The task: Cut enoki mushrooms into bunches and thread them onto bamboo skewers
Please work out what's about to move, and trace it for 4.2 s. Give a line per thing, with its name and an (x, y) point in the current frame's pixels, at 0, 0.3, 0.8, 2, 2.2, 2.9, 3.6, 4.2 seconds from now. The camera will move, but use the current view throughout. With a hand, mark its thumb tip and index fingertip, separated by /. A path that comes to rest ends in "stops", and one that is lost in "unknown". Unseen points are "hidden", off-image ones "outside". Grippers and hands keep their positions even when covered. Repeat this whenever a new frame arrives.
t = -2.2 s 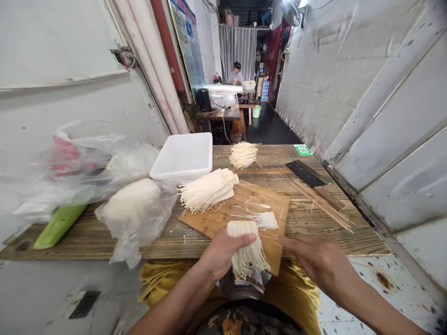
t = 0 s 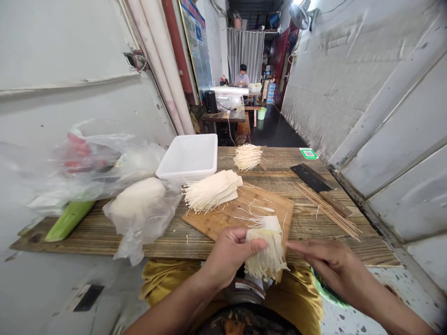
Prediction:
large enoki mushroom bunch: (266, 253) (267, 244) (271, 252) (271, 233) (259, 226) (264, 232) stops
bamboo skewer: (284, 245) (285, 241) (290, 246) (277, 259) (260, 247) (259, 252) (263, 253) (263, 254)
left hand: (269, 243)/(270, 241) (266, 238)/(269, 230) (270, 242)/(273, 240) (259, 245)/(247, 217) (251, 234)/(251, 218) (246, 226)/(253, 222) stops
right hand: (304, 253)/(282, 245) (306, 251)/(284, 242) (313, 258)/(288, 248) (285, 265)/(277, 256) (267, 255)/(258, 246) (269, 267)/(259, 248) (278, 275)/(264, 248) (282, 276)/(264, 251)

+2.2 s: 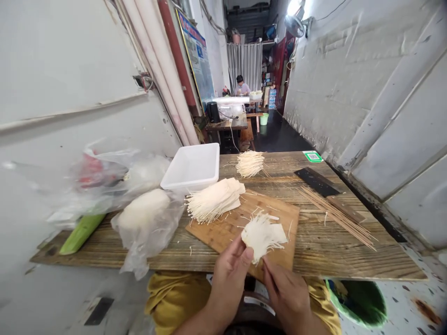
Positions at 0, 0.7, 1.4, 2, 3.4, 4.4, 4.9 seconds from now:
large enoki mushroom bunch: (260, 236) (265, 242) (268, 244) (268, 243) (271, 243) stops
bamboo skewer: (262, 259) (262, 264) (266, 265) (267, 266) (268, 266) stops
left hand: (251, 246)/(252, 227) (246, 236)/(253, 232) (246, 236)/(254, 231) (247, 236)/(255, 232) (247, 235)/(257, 230) (249, 236)/(259, 231) (252, 236)/(261, 231)
right hand: (270, 268)/(260, 258) (273, 280)/(261, 259) (283, 290)/(266, 260) (287, 291)/(266, 263) (287, 291)/(271, 265) stops

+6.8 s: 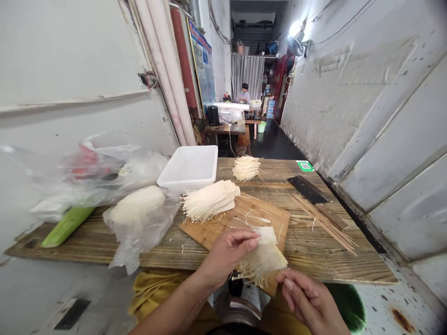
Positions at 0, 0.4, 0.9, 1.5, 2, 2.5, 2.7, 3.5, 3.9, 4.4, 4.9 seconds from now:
large enoki mushroom bunch: (265, 261) (266, 260) (267, 260) (266, 260) (265, 259) (265, 270) (262, 281) (319, 267) (332, 269) (316, 267) (313, 268)
bamboo skewer: (281, 271) (284, 272) (286, 271) (285, 272) (286, 270) (281, 284) (274, 295) (342, 293) (352, 297) (335, 292) (330, 292)
left hand: (260, 241)/(262, 238) (259, 239)/(261, 239) (260, 238)/(261, 236) (262, 240)/(261, 238) (262, 236)/(264, 238) (263, 256)/(262, 253) (261, 280)/(263, 266) (274, 240)/(277, 229) (268, 242)/(268, 231) (268, 244)/(267, 229) (272, 239)/(268, 234)
right hand: (284, 280)/(274, 282) (287, 284)/(276, 281) (289, 284)/(276, 281) (289, 285)/(274, 280) (286, 281)/(275, 282) (285, 291)/(272, 300) (280, 299)/(266, 312) (337, 290)/(333, 316) (349, 297)/(347, 323) (333, 294)/(332, 320) (330, 293)/(330, 320)

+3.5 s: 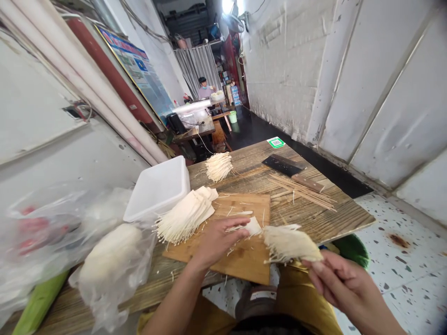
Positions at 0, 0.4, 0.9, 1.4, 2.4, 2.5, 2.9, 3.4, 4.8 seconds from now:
large enoki mushroom bunch: (292, 244) (306, 240) (290, 245) (286, 248) (265, 245) (261, 247) (255, 251) (255, 255) (256, 268)
small enoki mushroom bunch: (252, 226) (253, 226) (253, 226) (252, 231) (217, 235) (217, 237) (226, 231) (230, 234) (229, 239)
bamboo skewer: (316, 262) (327, 260) (310, 263) (305, 265) (282, 255) (280, 252) (273, 255) (274, 258) (245, 244)
left hand: (248, 233)/(252, 220) (253, 233)/(251, 222) (254, 235)/(250, 220) (254, 230)/(249, 226) (217, 223)/(220, 211) (218, 230)/(221, 211) (233, 235)/(228, 206) (235, 228)/(237, 226) (236, 236)/(241, 241)
right hand: (309, 262)/(313, 287) (323, 262)/(328, 287) (307, 267)/(313, 291) (303, 268)/(310, 293) (279, 257)/(277, 269) (278, 254)/(274, 264) (270, 256)/(269, 267) (271, 258)/(270, 270) (272, 272)/(271, 286)

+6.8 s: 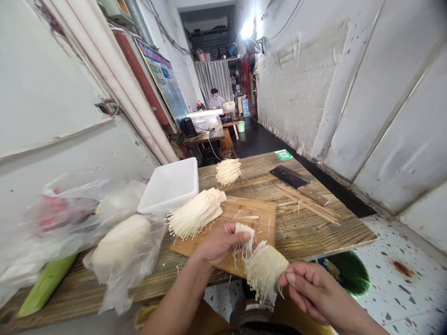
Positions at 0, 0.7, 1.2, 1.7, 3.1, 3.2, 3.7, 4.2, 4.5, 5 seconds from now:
large enoki mushroom bunch: (266, 268) (268, 268) (268, 264) (273, 271) (276, 271) (277, 272) (272, 262) (264, 222) (251, 227) (251, 231)
small enoki mushroom bunch: (244, 236) (250, 239) (251, 235) (257, 238) (261, 245) (262, 246) (262, 242) (256, 210) (241, 216) (238, 222)
bamboo skewer: (257, 244) (284, 268) (287, 264) (292, 269) (296, 269) (297, 270) (291, 264) (268, 239) (250, 243) (251, 248)
left hand: (253, 235)/(253, 243) (259, 241)/(259, 244) (253, 237)/(257, 235) (261, 238)/(260, 241) (264, 243)/(266, 251) (266, 245)/(265, 254) (266, 243)/(268, 248) (239, 216)/(246, 211) (237, 217)/(242, 215) (232, 224)/(236, 224)
right hand: (283, 272)/(279, 288) (285, 270)/(282, 285) (287, 265)/(283, 280) (291, 270)/(286, 283) (292, 272)/(293, 289) (292, 273)/(294, 291) (287, 264)/(286, 279) (268, 244)/(262, 242) (253, 249)/(246, 242) (258, 256)/(248, 243)

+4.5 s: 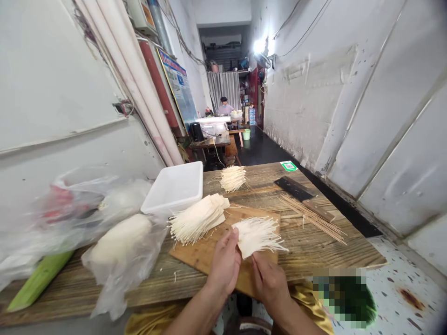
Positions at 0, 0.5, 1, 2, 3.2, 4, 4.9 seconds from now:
large enoki mushroom bunch: (256, 238) (256, 243) (256, 245) (260, 250) (262, 247) stops
small enoki mushroom bunch: (246, 225) (243, 232) (242, 234) (237, 228) (241, 228) stops
bamboo skewer: (254, 255) (255, 261) (256, 263) (259, 268) stops
left hand: (243, 227)/(248, 225) (237, 233)/(240, 234) (237, 235)/(239, 239) (233, 233)/(238, 233) (236, 231)/(240, 233) (238, 231)/(241, 234) (240, 236)/(244, 237)
right hand: (256, 262)/(249, 254) (261, 271)/(252, 255) (263, 273)/(253, 258) (270, 280)/(258, 267) (271, 277)/(259, 261) (272, 278)/(261, 264) (269, 278)/(260, 266)

